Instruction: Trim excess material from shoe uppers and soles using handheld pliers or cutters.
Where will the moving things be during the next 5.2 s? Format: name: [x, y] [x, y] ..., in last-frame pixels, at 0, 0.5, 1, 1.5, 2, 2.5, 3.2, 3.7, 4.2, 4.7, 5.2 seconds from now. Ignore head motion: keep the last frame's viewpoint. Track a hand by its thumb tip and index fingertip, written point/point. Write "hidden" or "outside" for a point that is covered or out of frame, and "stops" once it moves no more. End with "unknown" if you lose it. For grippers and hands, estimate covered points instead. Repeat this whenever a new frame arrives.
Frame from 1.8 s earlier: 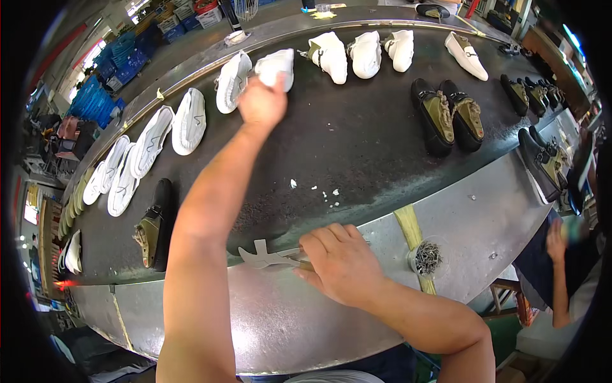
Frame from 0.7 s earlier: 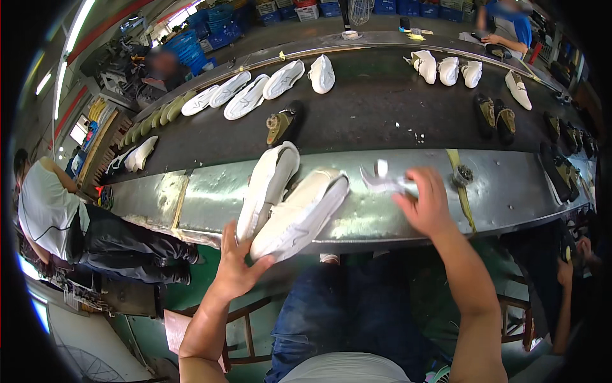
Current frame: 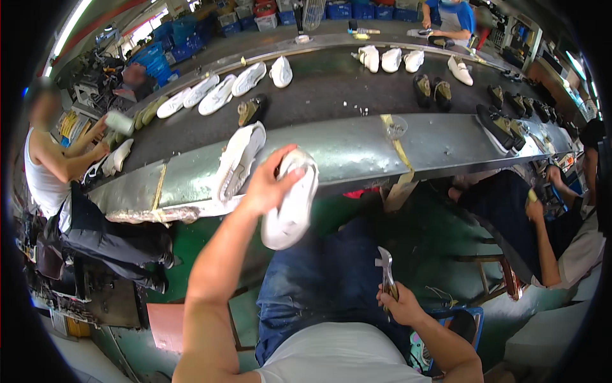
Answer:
metal lasting pliers: [387, 273] [350, 279] [339, 262] [346, 267] [354, 263] [346, 257] [370, 253] [354, 285] [351, 267] [371, 265] [354, 259]
white and olive shoe: [291, 201] [324, 277] [321, 276] [326, 276] [326, 275] [330, 275] [342, 269] [344, 271] [339, 265] stops
left hand: [301, 175]/[291, 151] [322, 263]/[317, 238] [316, 253]/[317, 235] [325, 251]/[326, 234] [325, 251]/[327, 233] [329, 255]/[330, 233] [329, 293]/[328, 261] [333, 282]/[333, 269] [322, 269]/[321, 258] [336, 277]/[343, 258] [331, 284]/[321, 259]
right hand: [381, 295]/[379, 289] [353, 300]/[348, 291] [343, 278]/[345, 268] [354, 289]/[357, 283] [358, 283]/[356, 283] [348, 272]/[355, 271] [368, 276]/[376, 264] [374, 296]/[373, 285] [364, 284]/[363, 264] [375, 282]/[379, 284] [360, 273]/[368, 272]

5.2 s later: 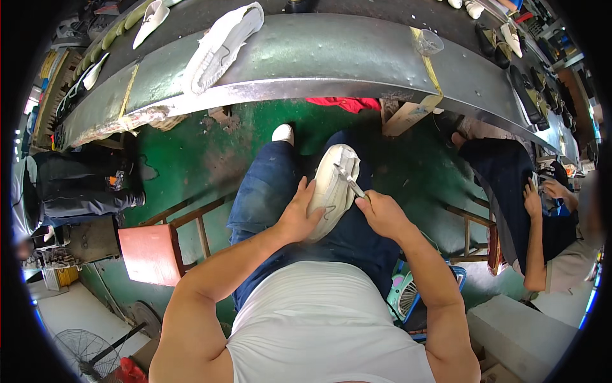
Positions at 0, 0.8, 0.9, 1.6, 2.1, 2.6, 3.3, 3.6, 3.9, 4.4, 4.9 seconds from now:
metal lasting pliers: [353, 185] [380, 203] [378, 201] [351, 214] [364, 206] [342, 208] [352, 201] [353, 192] [345, 202] [359, 177] [351, 226]
white and olive shoe: [333, 191] [329, 192] [327, 200] [336, 197] [343, 199] [328, 192] [326, 195] stops
left hand: [321, 210]/[314, 178] [353, 168]/[346, 149] [345, 183]/[341, 166] [322, 193]/[321, 193] [333, 202]/[326, 205] [324, 181]/[319, 167] [323, 189]/[319, 162] [327, 191]/[320, 165] [327, 191]/[331, 166] [333, 196]/[339, 172] [333, 190]/[332, 171]
right hand: [358, 203]/[365, 204] [371, 224]/[370, 215] [372, 225]/[370, 219] [357, 233]/[353, 236] [381, 234]/[385, 231] [339, 224]/[343, 222] [352, 217]/[348, 221] [362, 209]/[359, 213] [341, 219]/[341, 227] [360, 182]/[359, 197] [360, 246]/[369, 244]

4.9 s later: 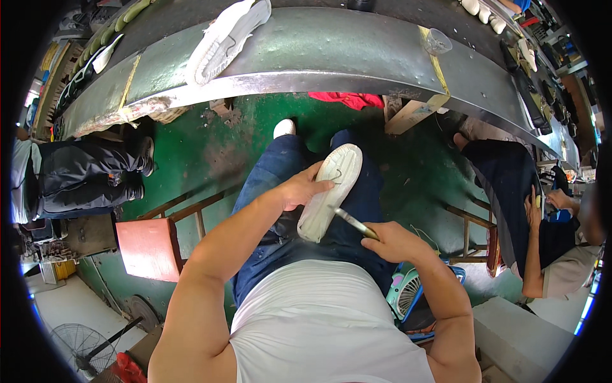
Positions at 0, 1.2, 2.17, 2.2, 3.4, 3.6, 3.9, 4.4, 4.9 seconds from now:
metal lasting pliers: [354, 222] [346, 236] [363, 210] [363, 209] [367, 207] [365, 212] [343, 203] [338, 186] [340, 192]
white and olive shoe: [330, 192] [336, 195] [362, 16] [361, 5] outside stops
white and olive shoe: [227, 40] [227, 40] [227, 40] [227, 40] [289, 161] [308, 193] [312, 197] stops
left hand: [336, 185]/[335, 166] [337, 193]/[332, 166] [330, 40]/[330, 26] [336, 16]/[334, 6] [267, 118]/[273, 98] [304, 172]/[302, 138] [306, 176]/[310, 147] [309, 166]/[313, 146] [315, 165]/[317, 143]
right hand: [362, 243]/[371, 242] [353, 251]/[363, 242] [367, 223]/[363, 234] [367, 222]/[362, 233] [366, 223]/[361, 229] [362, 238]/[362, 233] [339, 230]/[337, 220] [337, 208]/[338, 202] [348, 213]/[350, 205]

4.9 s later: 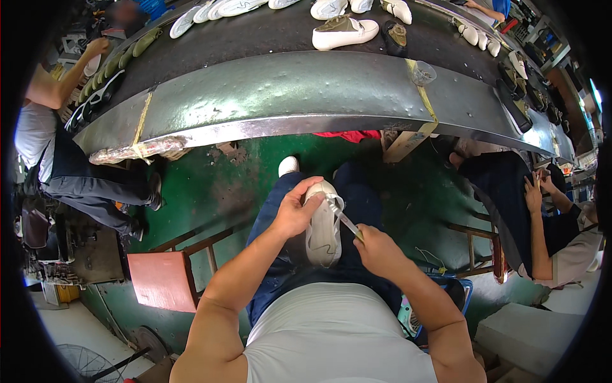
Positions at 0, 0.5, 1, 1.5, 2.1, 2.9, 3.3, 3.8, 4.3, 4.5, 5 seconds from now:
metal lasting pliers: [347, 221] [367, 219] [383, 240] [381, 227] [384, 180] [363, 250] [347, 253] [365, 229] [364, 216] [375, 227] [398, 232]
white and olive shoe: [323, 225] [325, 225] [342, 275] [347, 258] [347, 221] [350, 234] [343, 230] [350, 228] [352, 227] [348, 229] [347, 204]
left hand: [323, 199]/[323, 179] [322, 214]/[309, 184] [341, 297]/[341, 260] [322, 251]/[328, 245] [340, 233]/[336, 210] [337, 260]/[333, 225] [316, 219]/[328, 221] [337, 232]/[340, 209] [339, 241]/[336, 213] [336, 251]/[326, 224] [362, 211]/[340, 155]
right hand: [356, 240]/[357, 233] [359, 242]/[362, 235] [360, 277]/[366, 244] [367, 266]/[368, 236] [365, 201]/[368, 196] [375, 266]/[374, 254] [353, 269]/[357, 259] [374, 247]/[378, 237] [370, 233]/[375, 230] [374, 246]/[375, 243] [388, 248]/[387, 241]

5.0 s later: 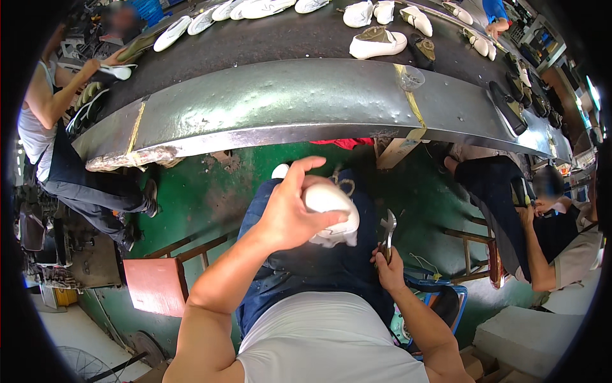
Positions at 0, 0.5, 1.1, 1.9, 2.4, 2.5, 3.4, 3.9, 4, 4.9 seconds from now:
metal lasting pliers: [388, 237] [367, 244] [347, 230] [364, 243] [367, 217] [370, 230] [345, 274] [362, 244] [353, 245] [367, 227]
white and olive shoe: [330, 211] [337, 232] [332, 233] [331, 232] [330, 234] [330, 234] [334, 235] [337, 232] [338, 231] [297, 22]
left hand: [343, 218]/[321, 162] [334, 233]/[326, 213] [318, 210]/[323, 212] [339, 219]/[336, 211] [340, 225]/[331, 217] [341, 223]/[332, 215] [333, 243]/[325, 213] [332, 264]/[314, 224] [330, 259]/[316, 222] [288, 51]/[291, 45]
right hand: [378, 254]/[377, 247] [371, 263]/[371, 254] [359, 249]/[366, 246] [371, 260]/[361, 262] [371, 233]/[379, 240] [376, 245]/[380, 249] [364, 283]/[368, 279] [370, 263]/[370, 264] [359, 257]/[362, 258] [367, 238]/[362, 246]

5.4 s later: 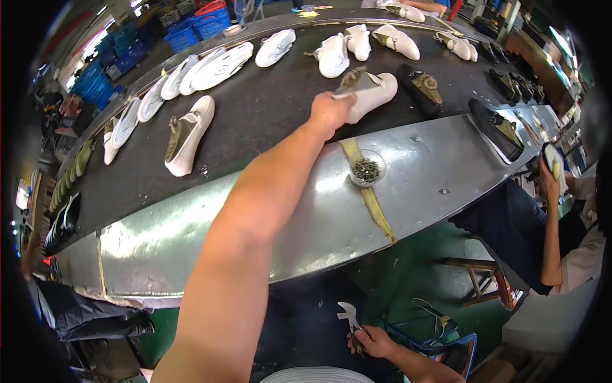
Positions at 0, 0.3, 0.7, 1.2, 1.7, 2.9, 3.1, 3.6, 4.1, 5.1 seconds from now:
metal lasting pliers: [353, 323] [357, 327] [358, 325] [337, 356] [306, 363] [312, 350] [311, 351] [353, 370] [327, 366] [340, 324]
white and olive shoe: [365, 95] [263, 203] [262, 367] [278, 378] [278, 381] outside outside outside outside outside
left hand: [355, 98]/[340, 100] [206, 204]/[211, 179] [266, 328]/[258, 316] [275, 342]/[261, 321] [276, 351]/[263, 327] [282, 347]/[275, 327] [283, 350]/[275, 330] outside/[284, 374] outside/[300, 377] [166, 365]/[123, 317]
right hand: [354, 333]/[348, 339] [360, 337]/[352, 344] [360, 337]/[356, 339] [341, 375]/[340, 366] [314, 380]/[312, 369] [317, 363]/[319, 353] [327, 367]/[327, 355] outside/[344, 377] [318, 380]/[317, 364] [340, 336]/[348, 319]

